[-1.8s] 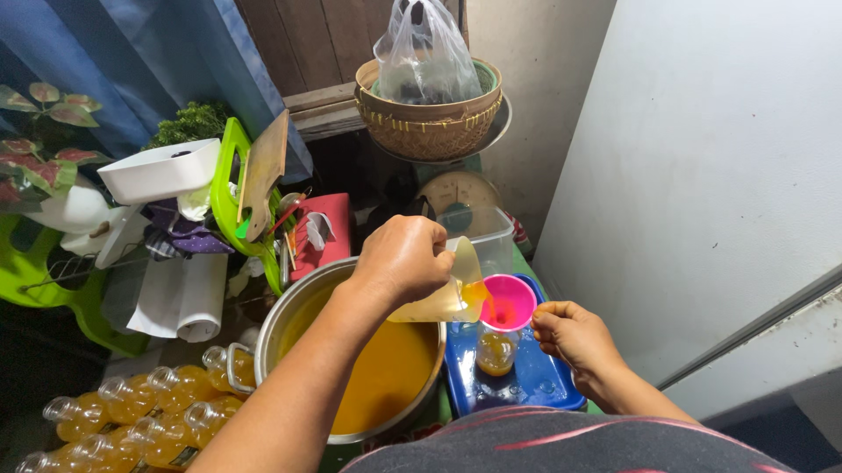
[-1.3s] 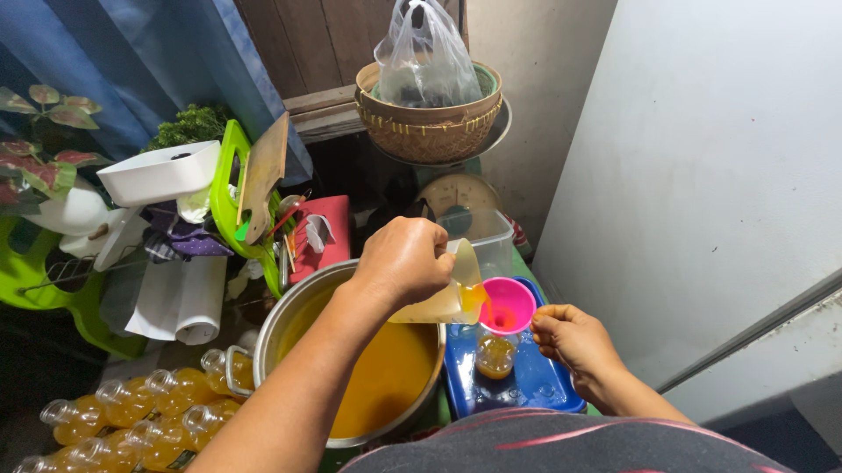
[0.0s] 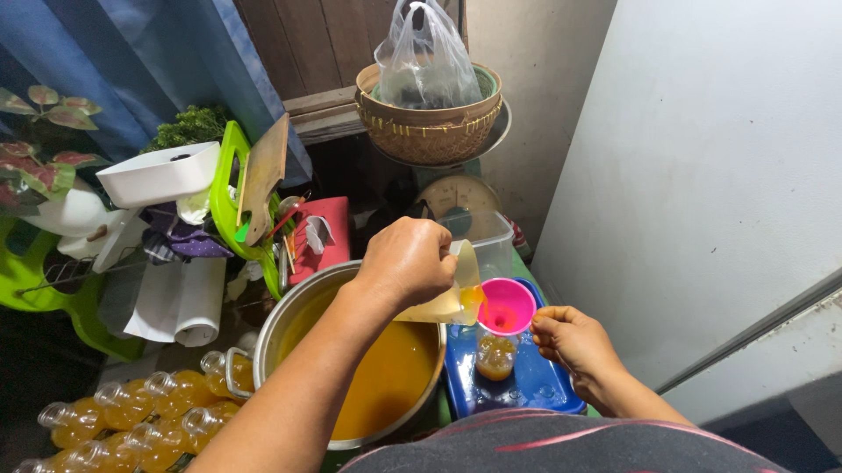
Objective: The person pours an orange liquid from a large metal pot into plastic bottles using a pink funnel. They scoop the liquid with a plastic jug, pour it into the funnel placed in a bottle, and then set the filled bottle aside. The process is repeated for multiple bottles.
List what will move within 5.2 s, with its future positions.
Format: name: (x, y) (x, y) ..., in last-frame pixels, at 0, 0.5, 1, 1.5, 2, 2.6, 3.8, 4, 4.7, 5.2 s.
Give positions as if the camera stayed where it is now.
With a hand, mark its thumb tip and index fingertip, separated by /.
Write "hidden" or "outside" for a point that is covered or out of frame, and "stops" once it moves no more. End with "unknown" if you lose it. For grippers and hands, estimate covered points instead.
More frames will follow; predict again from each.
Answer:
left hand: (446, 261)/(438, 265) (446, 259)/(440, 265) (448, 260)/(444, 264) (451, 260)/(446, 264) (453, 260)/(451, 264) (456, 263)/(452, 268) (458, 273)/(454, 273) (459, 275)/(453, 275) (460, 279)/(456, 279) (465, 278)/(465, 276)

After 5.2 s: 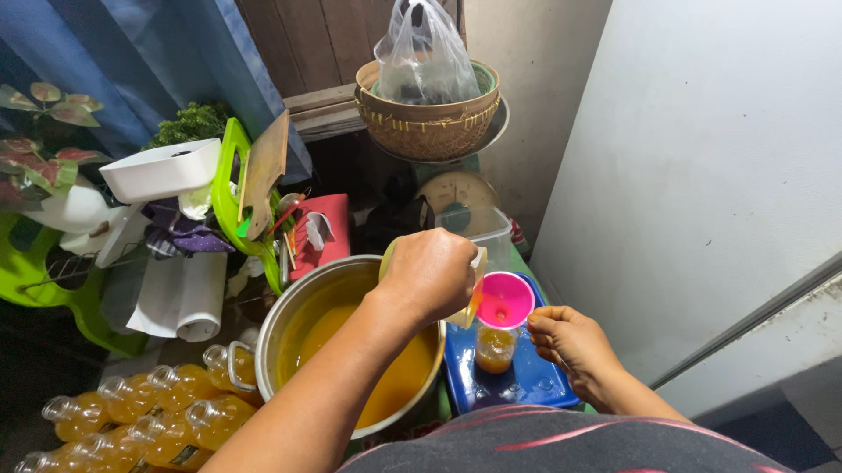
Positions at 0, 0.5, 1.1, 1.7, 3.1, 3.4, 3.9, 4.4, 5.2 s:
translucent plastic jug: (447, 282) (447, 271) (449, 256) (330, 330) (321, 372) (323, 369) (325, 373) (361, 374) (431, 280)
left hand: (465, 270)/(465, 269) (482, 271)/(475, 277) (473, 275)/(472, 279) (320, 316)/(310, 327) (339, 387)/(346, 387) (342, 384)/(347, 385) (345, 387)/(347, 388) (352, 364)/(349, 366) (413, 256)/(408, 266)
right hand: (531, 318)/(532, 319) (523, 320)/(528, 324) (510, 337)/(512, 341) (403, 401)/(405, 383) (385, 407)/(399, 407) (387, 404)/(399, 402) (387, 406)/(402, 407) (397, 386)/(396, 386) (548, 309)/(548, 315)

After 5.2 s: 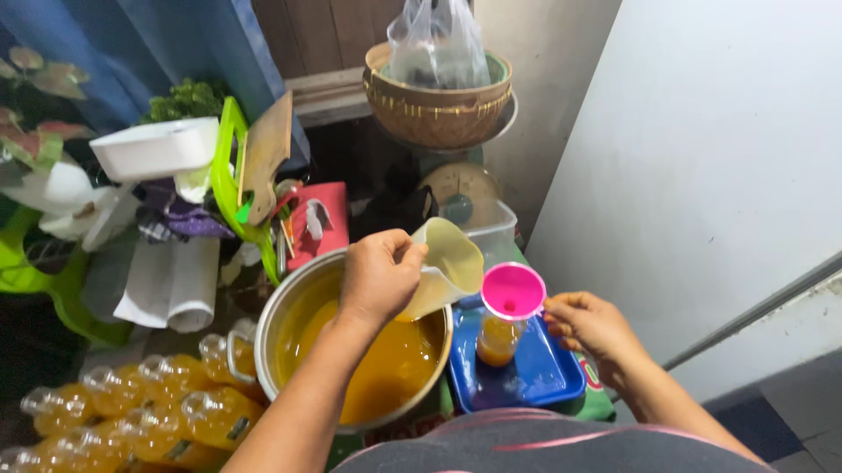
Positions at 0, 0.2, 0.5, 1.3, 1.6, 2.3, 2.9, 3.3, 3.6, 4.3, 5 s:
translucent plastic jug: (439, 269) (446, 259) (453, 249) (462, 261) (463, 262) (465, 265) stops
left hand: (422, 245)/(415, 255) (434, 234)/(425, 244) (446, 221)/(433, 233) (461, 229)/(452, 235) (466, 231)/(459, 238) (468, 233)/(461, 239) (469, 232)/(462, 239) (469, 233)/(462, 239) (472, 232)/(463, 239) (475, 232)/(468, 239) (477, 234)/(471, 240)

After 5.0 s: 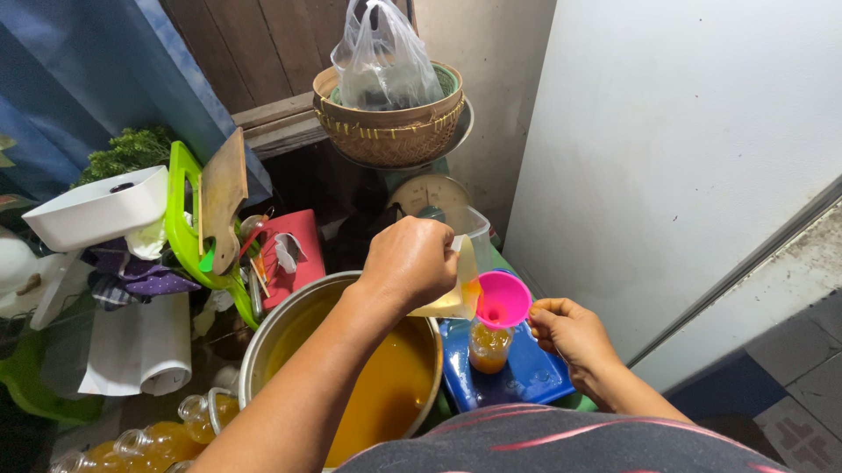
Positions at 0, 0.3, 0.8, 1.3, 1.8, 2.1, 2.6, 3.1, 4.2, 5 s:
translucent plastic jug: (445, 286) (446, 287) (448, 286) (448, 286) (449, 286) (449, 285) (450, 285) (451, 284) (445, 276) (439, 262)
left hand: (447, 254)/(443, 260) (449, 255)/(444, 261) (449, 256)/(445, 262) (450, 256)/(446, 262) (452, 257)/(446, 263) (453, 257)/(446, 263) (455, 259)/(447, 266) (459, 259)/(451, 265) (469, 264)/(463, 268) (470, 272)/(462, 275)

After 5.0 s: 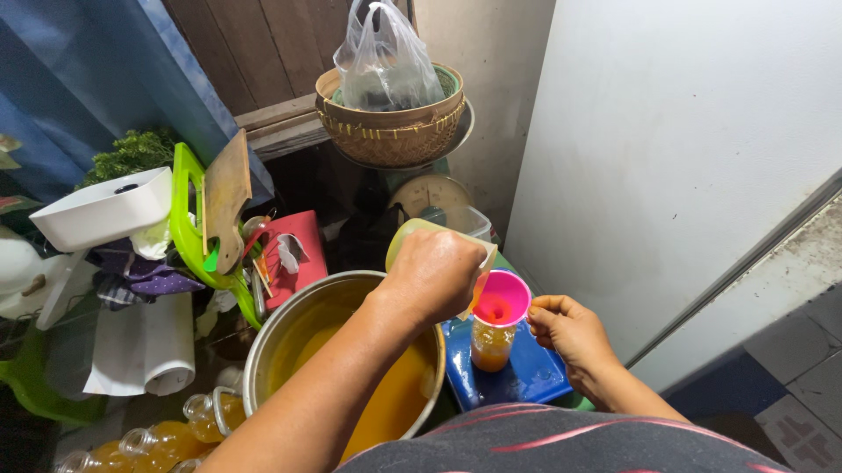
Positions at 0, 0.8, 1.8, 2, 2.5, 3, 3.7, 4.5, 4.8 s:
translucent plastic jug: (441, 261) (373, 300) (334, 356) (337, 363) (344, 370) (380, 372) (386, 317) (421, 290) (426, 288)
left hand: (471, 271)/(464, 274) (356, 286)/(349, 296) (353, 379)/(359, 375) (355, 387)/(360, 382) (368, 396)/(369, 387) (363, 369)/(363, 369) (355, 302)/(356, 312) (408, 259)/(399, 268) (413, 255)/(407, 262)
right hand: (533, 311)/(530, 309) (432, 378)/(430, 362) (419, 451)/(417, 412) (419, 449)/(415, 414) (421, 448)/(415, 414) (418, 449)/(413, 415) (530, 313)/(533, 323) (537, 303)/(531, 311) (538, 302)/(533, 312)

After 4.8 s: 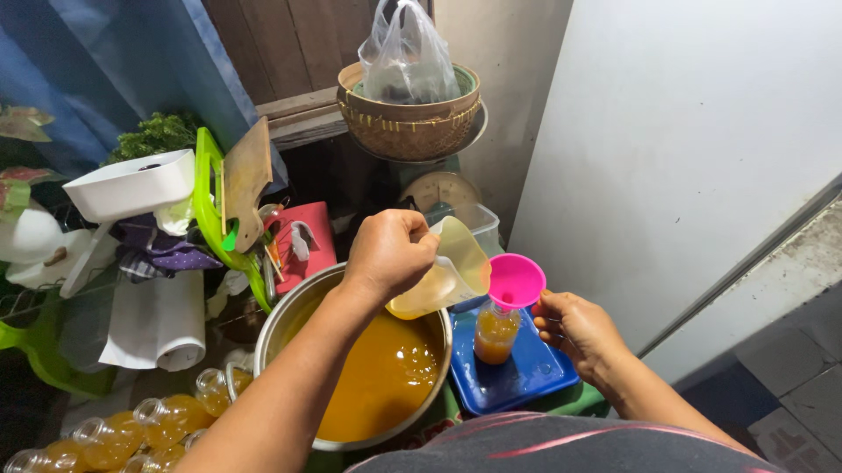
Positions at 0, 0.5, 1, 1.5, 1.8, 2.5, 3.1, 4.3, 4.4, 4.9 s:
left hand: (430, 237)/(423, 245) (444, 231)/(439, 234) (445, 233)/(446, 234) (444, 234)/(444, 234) (444, 237)/(443, 239) stops

